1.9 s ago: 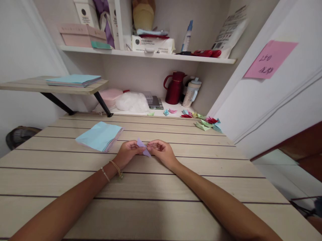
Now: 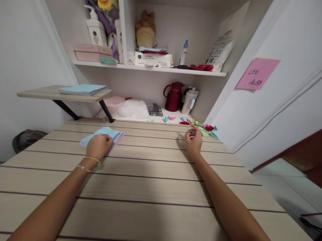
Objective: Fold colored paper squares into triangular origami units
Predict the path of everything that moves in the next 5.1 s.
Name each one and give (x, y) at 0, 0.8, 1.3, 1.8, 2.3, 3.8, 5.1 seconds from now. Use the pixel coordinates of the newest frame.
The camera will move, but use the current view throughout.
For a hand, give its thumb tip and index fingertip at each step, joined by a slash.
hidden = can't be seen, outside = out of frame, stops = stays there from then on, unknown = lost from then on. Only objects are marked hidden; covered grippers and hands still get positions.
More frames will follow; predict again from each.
light blue paper square: (101, 134) (150, 141) (146, 142) (139, 143) (140, 143) (144, 146) (147, 151)
left hand: (113, 139)/(112, 143) (142, 163)/(139, 140) (138, 150)/(136, 149) (140, 151)/(141, 146) (142, 155)/(139, 154) (143, 157)/(142, 154) (143, 156)/(142, 155)
right hand: (189, 134)/(192, 126) (160, 149)/(158, 142) (156, 148)/(155, 149) (147, 159)/(145, 146) (150, 153)/(151, 157) (149, 154)/(149, 154) (151, 152)/(149, 148)

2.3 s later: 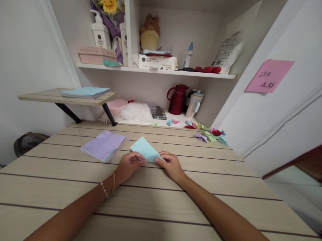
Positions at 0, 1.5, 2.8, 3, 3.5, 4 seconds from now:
light blue paper square: (145, 149) (149, 152) (152, 158) (154, 162) (152, 168) (152, 162)
right hand: (155, 161)/(156, 164) (154, 162)/(154, 161) (157, 159)/(154, 154) (156, 163)/(155, 147) (157, 163)/(150, 161) (155, 161)/(155, 161)

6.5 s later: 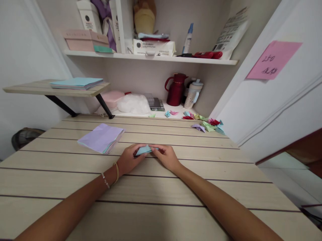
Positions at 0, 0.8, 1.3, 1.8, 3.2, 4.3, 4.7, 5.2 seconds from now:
light blue paper square: (144, 150) (149, 153) (149, 149) (149, 151) (148, 149) (149, 154) (148, 152) (146, 156)

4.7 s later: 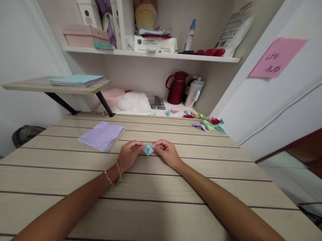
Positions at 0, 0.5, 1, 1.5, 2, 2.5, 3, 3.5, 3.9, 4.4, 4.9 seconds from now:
light blue paper square: (148, 150) (147, 154) (149, 148) (147, 150) (148, 147) (146, 143) (198, 121) (208, 124) stops
purple paper square: (102, 135) (102, 135) (102, 135) (102, 135) (102, 135) (102, 135) (102, 132) (105, 130) (135, 134) (155, 138) (147, 137)
left hand: (145, 148)/(144, 147) (146, 150)/(149, 150) (144, 146)/(144, 143) (148, 152)/(147, 149) (148, 149)/(147, 146) (141, 144)/(140, 136) (119, 139)/(115, 141) (114, 135)/(111, 137) (133, 147)/(138, 143) (144, 150)/(136, 132) (140, 144)/(140, 143)
right hand: (153, 148)/(153, 148) (151, 152)/(150, 150) (152, 150)/(151, 151) (151, 151)/(151, 150) (148, 154)/(151, 157) (156, 148)/(154, 146) (203, 124)/(202, 123) (212, 127)/(217, 122) (157, 152)/(160, 126) (162, 145)/(161, 138) (159, 143)/(159, 147)

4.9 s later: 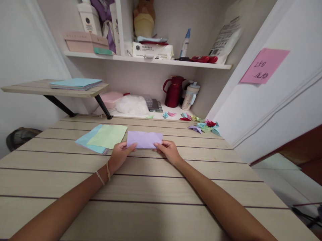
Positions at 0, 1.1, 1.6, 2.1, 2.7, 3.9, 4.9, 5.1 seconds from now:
purple paper square: (144, 139) (141, 144) (140, 140) (142, 138) (145, 142) (148, 150) (149, 156) (147, 159)
left hand: (138, 146)/(137, 145) (142, 155)/(141, 147) (139, 147)/(132, 143) (140, 147)/(138, 155) (143, 155)/(142, 142) (143, 154)/(143, 153) (141, 148)/(144, 147) (144, 153)/(145, 146)
right hand: (155, 146)/(156, 149) (150, 155)/(147, 147) (154, 149)/(155, 144) (150, 154)/(149, 148) (150, 155)/(148, 150) (153, 150)/(152, 150) (154, 152)/(147, 148) (152, 156)/(145, 152)

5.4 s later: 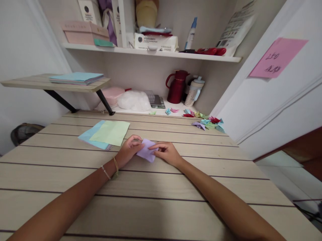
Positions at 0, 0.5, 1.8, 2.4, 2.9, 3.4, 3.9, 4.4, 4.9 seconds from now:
left hand: (145, 146)/(142, 142) (147, 150)/(146, 146) (146, 148)/(146, 144) (147, 150)/(147, 151) (147, 150)/(147, 149) (148, 150)/(148, 149) (147, 152)/(147, 149) (149, 152)/(149, 148) (147, 148)/(146, 151)
right hand: (153, 154)/(149, 149) (156, 145)/(155, 145) (154, 147)/(151, 143) (153, 149)/(151, 150) (153, 149)/(150, 149) (153, 150)/(150, 149) (153, 154)/(150, 149) (154, 154)/(153, 148) (153, 153)/(154, 145)

